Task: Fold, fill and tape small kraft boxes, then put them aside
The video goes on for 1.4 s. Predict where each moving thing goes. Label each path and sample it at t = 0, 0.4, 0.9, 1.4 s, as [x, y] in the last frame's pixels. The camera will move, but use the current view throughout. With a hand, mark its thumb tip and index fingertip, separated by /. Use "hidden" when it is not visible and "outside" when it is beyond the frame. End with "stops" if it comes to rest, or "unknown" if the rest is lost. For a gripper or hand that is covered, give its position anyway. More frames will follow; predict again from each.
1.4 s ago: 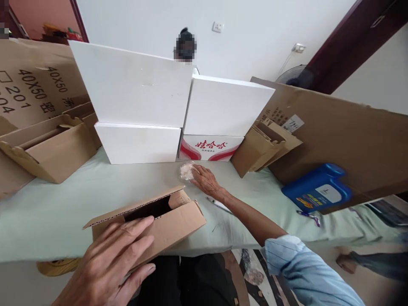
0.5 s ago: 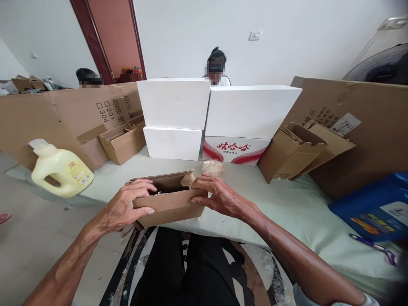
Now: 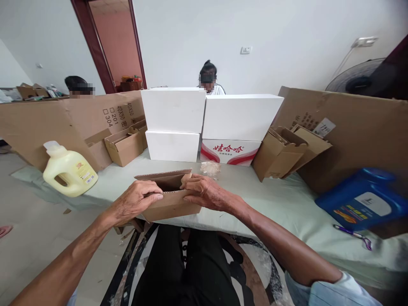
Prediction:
left hand: [160, 194]/[162, 198] [154, 182]/[154, 191] [117, 194]/[128, 186] [134, 193]/[152, 193]
right hand: [184, 197]/[184, 197] [182, 194]/[184, 196] [182, 192]/[193, 192] [185, 196]/[192, 195]

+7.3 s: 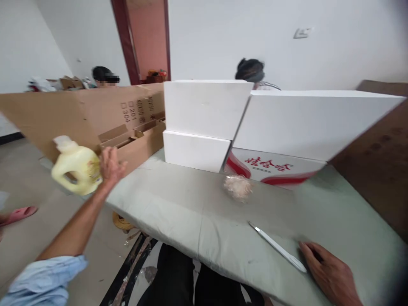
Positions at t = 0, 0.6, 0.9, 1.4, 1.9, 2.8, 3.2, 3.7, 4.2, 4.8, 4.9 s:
small kraft box: [129, 150] [140, 178] [196, 231] [192, 234] [205, 233] [204, 253] [196, 232] [195, 231] [195, 234] stops
white utility knife: [279, 248] [279, 248] [279, 248] [279, 248] hidden hidden hidden [265, 234] [220, 251] [219, 238] [218, 235]
left hand: [125, 161]/[117, 152] [131, 186]/[130, 189] [167, 235]/[168, 244] [150, 239]/[170, 239] [151, 246]/[172, 243] [172, 302]/[162, 228] [167, 266]/[158, 210] [165, 257]/[153, 231] [166, 260]/[158, 232] stops
right hand: [296, 242]/[296, 246] [296, 235]/[295, 242] [231, 255]/[234, 208] [218, 267]/[223, 208] unknown

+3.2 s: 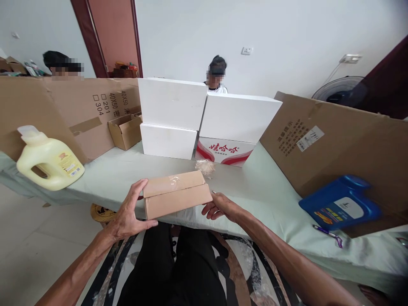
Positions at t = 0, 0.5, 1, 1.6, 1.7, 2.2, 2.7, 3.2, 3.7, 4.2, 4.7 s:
small kraft box: [177, 195] [176, 192] [176, 194] [176, 194] [177, 194] [175, 193] [174, 192] [169, 192] [176, 191] [186, 191] [189, 196]
white utility knife: hidden [225, 195] [192, 195] [191, 190] [191, 189] [220, 190] [224, 194] [228, 199] [235, 206] stops
left hand: [156, 218]/[146, 180] [154, 214]/[143, 196] [155, 215]/[147, 195] [155, 215]/[148, 195] [155, 215]/[147, 195] [155, 216]/[151, 190] [151, 217]/[148, 180] [145, 213]/[159, 180] [148, 217]/[156, 179] [163, 206]/[150, 174] [167, 222]/[168, 178]
right hand: [203, 190]/[203, 204] [232, 201]/[233, 203] [200, 196]/[199, 198] [195, 188]/[205, 194] [196, 185]/[208, 191] [222, 188]/[225, 195] [197, 186]/[196, 176] [181, 210]/[191, 193] [199, 202]/[206, 187] [208, 169]/[213, 173] [214, 168]/[215, 173]

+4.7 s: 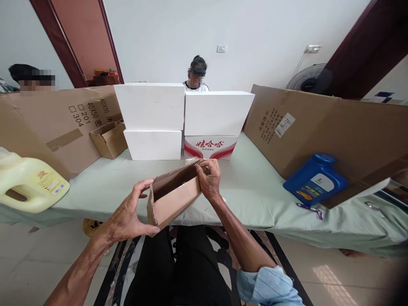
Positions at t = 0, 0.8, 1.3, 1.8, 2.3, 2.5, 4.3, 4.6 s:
small kraft box: [177, 195] [161, 194] [160, 193] [155, 201] [270, 154] [289, 150] [244, 142] [244, 142]
small kraft box: [110, 139] [110, 139] [110, 139] [110, 139] [110, 139] [110, 139] [112, 137] [109, 152]
left hand: [157, 224]/[153, 181] [139, 201]/[126, 173] [142, 212]/[123, 173] [130, 185]/[113, 177] [138, 180]/[132, 177] [145, 194]/[139, 193] [115, 142]/[109, 138] [102, 155]/[100, 159]
right hand: [198, 164]/[199, 169] [186, 182]/[190, 156] [182, 189]/[180, 164] [182, 201]/[178, 195] [259, 191]/[258, 199] [280, 175]/[274, 181] unknown

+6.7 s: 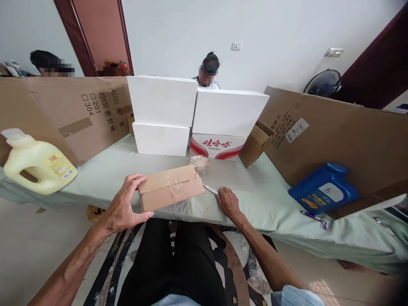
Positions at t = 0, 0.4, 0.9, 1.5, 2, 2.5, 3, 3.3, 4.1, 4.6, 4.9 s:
small kraft box: [170, 188] [171, 191] [169, 193] [169, 194] [169, 194] [170, 195] [172, 194] [169, 193] [168, 191] [163, 188] [162, 187]
white utility knife: [212, 190] [208, 188] [187, 193] [186, 192] [194, 195] [190, 192] [191, 188] [212, 179] [226, 195] stops
left hand: [150, 209]/[148, 178] [148, 212]/[143, 189] [150, 214]/[145, 186] [150, 215]/[146, 185] [149, 215]/[145, 187] [150, 216]/[146, 187] [150, 214]/[146, 186] [148, 216]/[142, 189] [146, 212]/[144, 185] [156, 197]/[159, 181] [157, 183]/[158, 178]
right hand: [218, 194]/[219, 197] [211, 189]/[210, 192] [196, 193]/[195, 195] [195, 190]/[200, 195] [198, 196]/[198, 197] [199, 191]/[201, 197] [207, 186]/[201, 192] [220, 182]/[218, 183] [188, 202]/[187, 173] [170, 191]/[169, 174] [170, 186]/[170, 177]

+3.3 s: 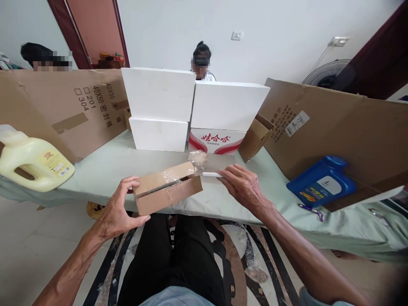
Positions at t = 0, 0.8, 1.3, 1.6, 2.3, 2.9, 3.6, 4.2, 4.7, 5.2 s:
small kraft box: [168, 189] [166, 187] [161, 184] [160, 183] [163, 182] [162, 183] [154, 187] [177, 185] [168, 181] [163, 184]
white utility knife: [211, 174] [225, 190] stops
left hand: [147, 211]/[140, 185] [145, 208]/[142, 181] [154, 193]/[157, 176] [155, 179]/[156, 174] [157, 179]/[160, 177] [158, 174]/[159, 180] [186, 134]/[184, 137] [199, 154]/[196, 158] [192, 142]/[195, 145] [152, 176]/[159, 172]
right hand: [219, 177]/[216, 178] [186, 197]/[185, 168] [168, 186]/[167, 170] [168, 181]/[168, 172] [167, 185]/[169, 174] [167, 194]/[165, 172] [163, 203]/[165, 181] [175, 188]/[173, 189] [171, 197]/[174, 180] [171, 193]/[171, 178]

